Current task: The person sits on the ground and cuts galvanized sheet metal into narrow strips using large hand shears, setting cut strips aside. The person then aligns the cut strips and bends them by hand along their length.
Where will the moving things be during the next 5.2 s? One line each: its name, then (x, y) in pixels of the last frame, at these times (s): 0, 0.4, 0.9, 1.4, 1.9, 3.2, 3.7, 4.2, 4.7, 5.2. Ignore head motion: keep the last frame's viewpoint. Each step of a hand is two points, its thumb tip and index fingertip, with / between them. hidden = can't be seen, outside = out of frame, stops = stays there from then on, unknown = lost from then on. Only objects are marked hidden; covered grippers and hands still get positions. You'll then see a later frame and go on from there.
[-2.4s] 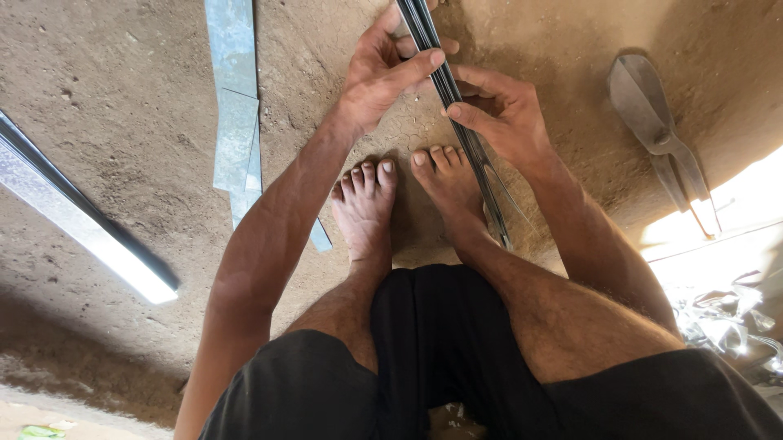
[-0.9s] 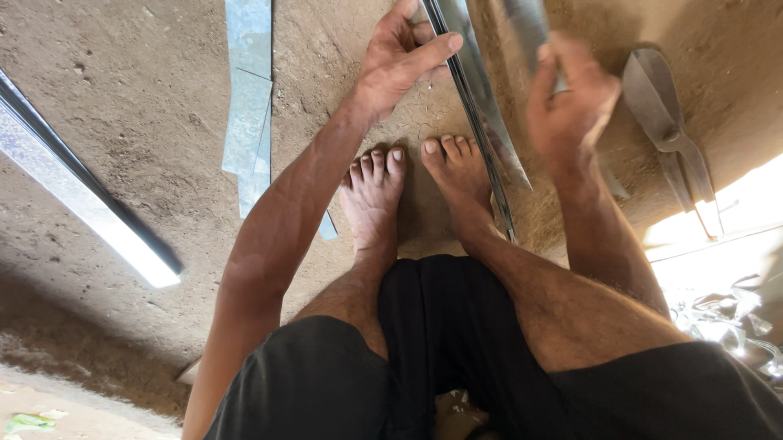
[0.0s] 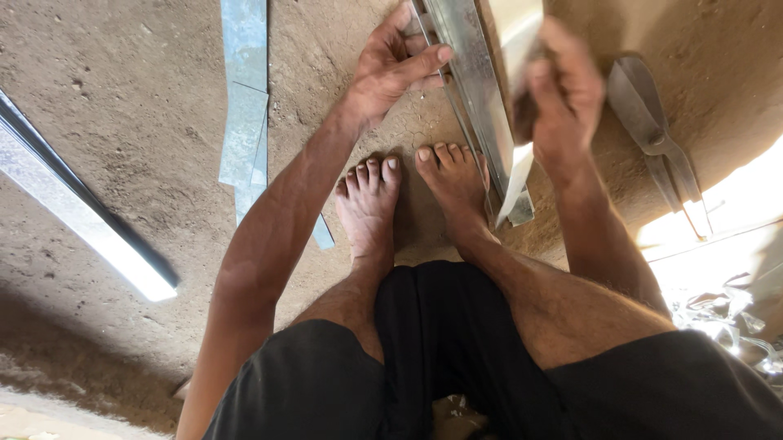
right hand: (537, 59)/(533, 29) (466, 98)/(455, 64) (453, 118)/(452, 82) (470, 104)/(493, 46) (467, 100)/(493, 41) (469, 132)/(467, 80) (466, 126)/(464, 78) (469, 120)/(466, 78) stops

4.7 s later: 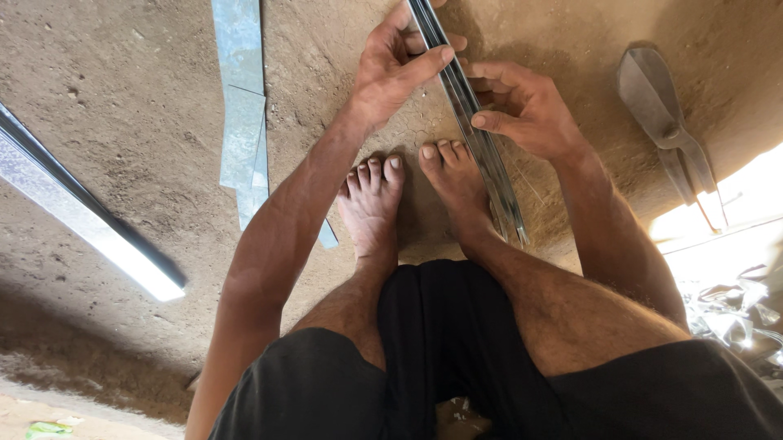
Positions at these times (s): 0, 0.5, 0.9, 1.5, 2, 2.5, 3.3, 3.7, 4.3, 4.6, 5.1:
small stack of galvanized metal strips: hidden hidden hidden hidden hidden hidden hidden (485, 76) (550, 61) (567, 47) (576, 66)
left hand: (446, 54)/(439, 3) (444, 53)/(437, 5) (443, 54)/(437, 1) (442, 53)/(439, 5) (442, 55)/(437, 12) (445, 56)/(442, 24) (449, 54)/(445, 5) (451, 55)/(445, 4) (458, 51)/(450, 4) (458, 51)/(449, 9) (456, 54)/outside
right hand: (474, 121)/(468, 69) (477, 116)/(468, 70) (475, 116)/(468, 70) (477, 114)/(468, 68) (479, 114)/(470, 70) (496, 92)/(489, 65) (482, 88)/(484, 72) (506, 88)/(507, 85) (566, 40)/(559, 48) (600, 12)/outside (477, 114)/(475, 81)

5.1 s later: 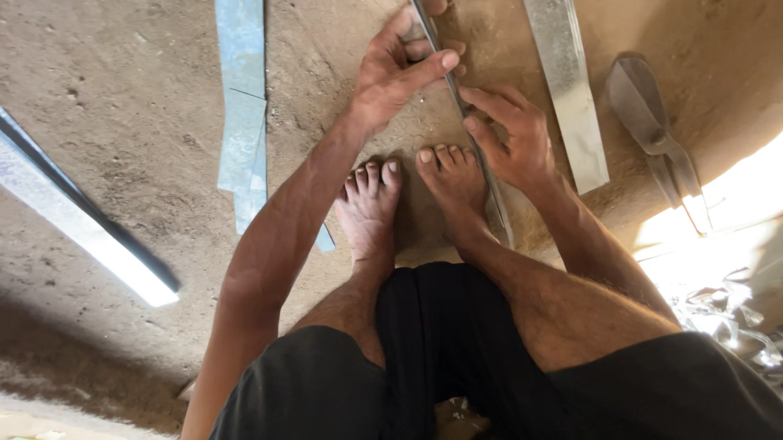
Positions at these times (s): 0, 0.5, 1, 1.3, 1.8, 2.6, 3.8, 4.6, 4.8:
right hand: (472, 119)/(470, 87) (466, 123)/(463, 86) (466, 118)/(461, 75) (465, 124)/(461, 79) (466, 120)/(464, 76) (457, 132)/(460, 86) stops

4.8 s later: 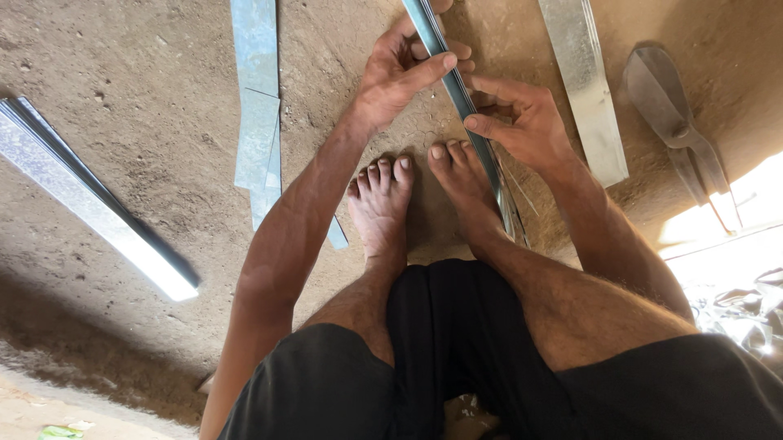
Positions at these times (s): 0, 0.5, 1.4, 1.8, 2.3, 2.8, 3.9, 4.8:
small stack of galvanized metal strips: (580, 67) (580, 67) (574, 42) (507, 61) stops
right hand: (469, 124)/(467, 80) (511, 80)/(515, 71) (559, 50)/(592, 16) (512, 88)/(521, 64) (481, 116)/(478, 78) (473, 128)/(477, 82) stops

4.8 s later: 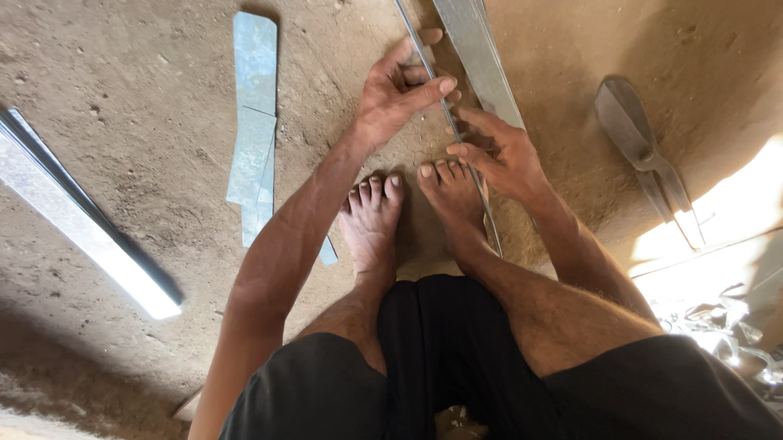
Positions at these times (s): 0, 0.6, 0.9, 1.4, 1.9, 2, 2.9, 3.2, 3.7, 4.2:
bundle of long galvanized metal strips: (447, 110) (440, 87) (441, 95) (443, 98) (455, 104) (454, 106) (456, 110) stops
small stack of galvanized metal strips: (489, 83) (480, 58) (483, 70) (469, 81) hidden hidden hidden hidden hidden hidden
left hand: (448, 86)/(437, 35) (449, 76)/(441, 25) (450, 75)/(444, 28) (448, 81)/(438, 29) (448, 83)/(437, 36) (448, 82)/(437, 36) (450, 81)/(442, 42) (450, 82)/(441, 46) stops
right hand: (458, 149)/(458, 110) (490, 127)/(521, 86) (491, 127)/(510, 103) (487, 136)/(492, 102) (476, 147)/(477, 109) (472, 147)/(474, 108) (476, 147)/(480, 114) (479, 146)/(477, 116) (476, 146)/(474, 115) (527, 110)/(525, 116)

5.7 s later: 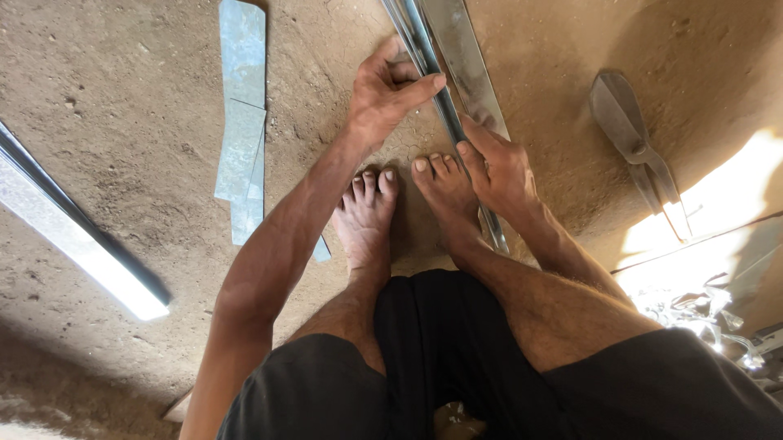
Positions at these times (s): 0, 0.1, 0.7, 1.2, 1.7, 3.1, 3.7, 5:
bundle of long galvanized metal strips: (445, 108) (447, 107) (442, 109) (441, 113) (437, 116) (431, 117) (432, 119) (437, 44)
left hand: (440, 78)/(428, 54) (440, 77)/(426, 50) (437, 85)/(427, 44) (436, 83)/(423, 42) (435, 87)/(423, 40) (427, 94)/(419, 47) (427, 96)/(419, 49) (456, 67)/(438, 37)
right hand: (463, 146)/(460, 114) (462, 147)/(460, 113) (460, 161)/(460, 124) (460, 161)/(457, 126) (457, 154)/(452, 126) (456, 158)/(449, 131) (457, 160)/(450, 132) (481, 165)/(486, 121)

